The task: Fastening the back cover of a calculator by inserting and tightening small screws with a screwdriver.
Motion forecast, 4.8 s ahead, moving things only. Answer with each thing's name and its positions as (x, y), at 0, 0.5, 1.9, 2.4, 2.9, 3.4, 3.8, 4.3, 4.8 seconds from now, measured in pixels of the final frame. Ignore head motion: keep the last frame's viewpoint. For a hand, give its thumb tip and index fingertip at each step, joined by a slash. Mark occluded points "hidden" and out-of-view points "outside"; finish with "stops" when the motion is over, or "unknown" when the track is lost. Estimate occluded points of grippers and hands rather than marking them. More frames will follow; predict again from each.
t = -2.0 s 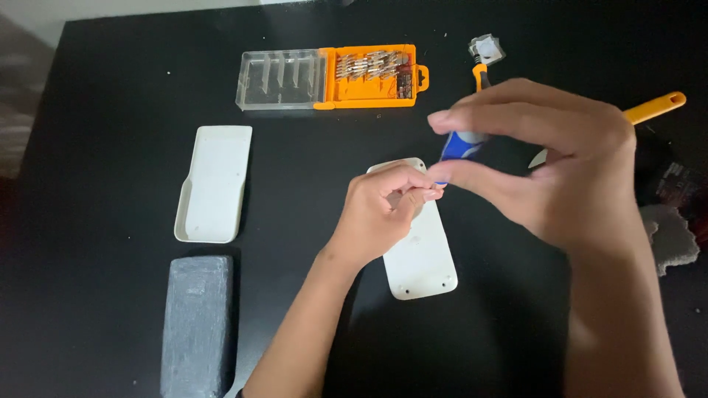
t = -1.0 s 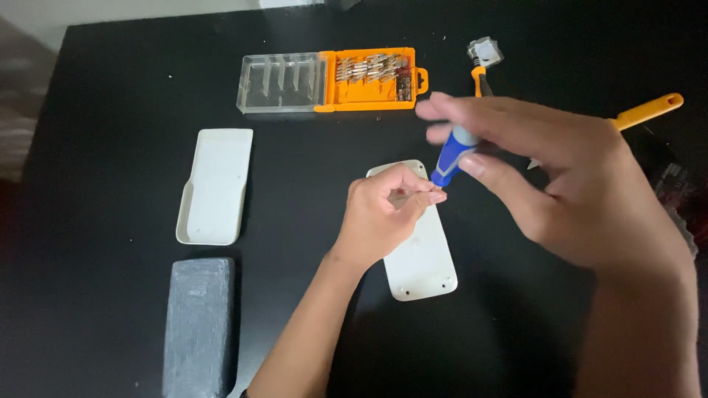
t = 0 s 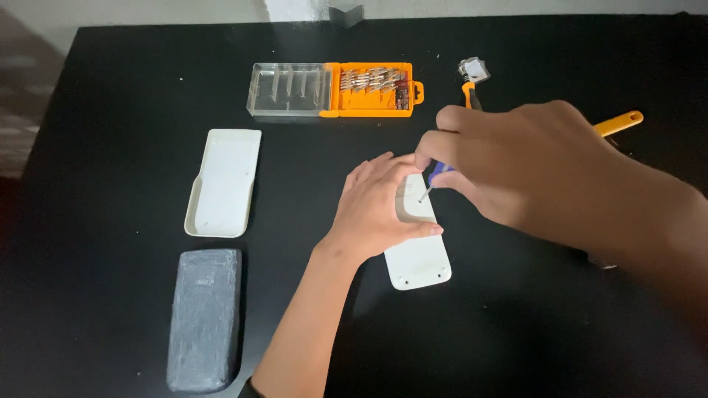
white calculator: (413, 224) (413, 224) (416, 225) (414, 238) (418, 283) (408, 310) (404, 304) stops
blue and grey screwdriver: (441, 172) (446, 171) (526, 237) (494, 265) (505, 314) (513, 343) (600, 348) (548, 380) (563, 370)
left hand: (439, 232)/(422, 170) (439, 230)/(424, 169) (439, 229)/(413, 150) (432, 205)/(408, 135) (457, 253)/(447, 238) (441, 286)/(427, 266) (433, 277)/(418, 244) (428, 278)/(419, 243) (437, 308)/(423, 246)
right hand: (443, 185)/(439, 160) (462, 173)/(426, 149) (472, 190)/(473, 185) (441, 234)/(439, 220) (445, 280)/(446, 269) (454, 295)/(457, 300) outside/(622, 333) outside/(547, 363) (666, 397)/(573, 360)

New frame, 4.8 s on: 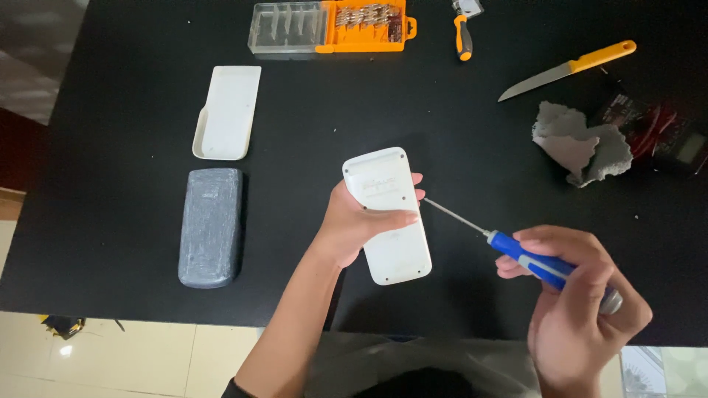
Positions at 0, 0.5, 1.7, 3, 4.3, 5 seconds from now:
blue and grey screwdriver: (518, 253) (497, 255) (488, 254) (478, 234) (477, 215) (462, 218)
right hand: (598, 257)/(530, 249) (549, 261)/(505, 247) (520, 255)/(490, 247) (476, 268)/(484, 228) (485, 237)/(487, 198) (459, 234)/(465, 216)

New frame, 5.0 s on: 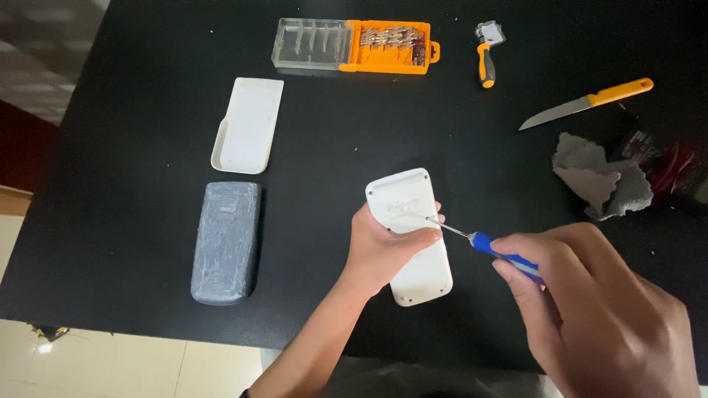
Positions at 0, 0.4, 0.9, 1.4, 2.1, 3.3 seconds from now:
right hand: (493, 268)/(500, 250) (481, 260)/(502, 245) (490, 268)/(499, 237) (495, 251)/(506, 217) (493, 266)/(518, 212) (492, 251)/(520, 218)

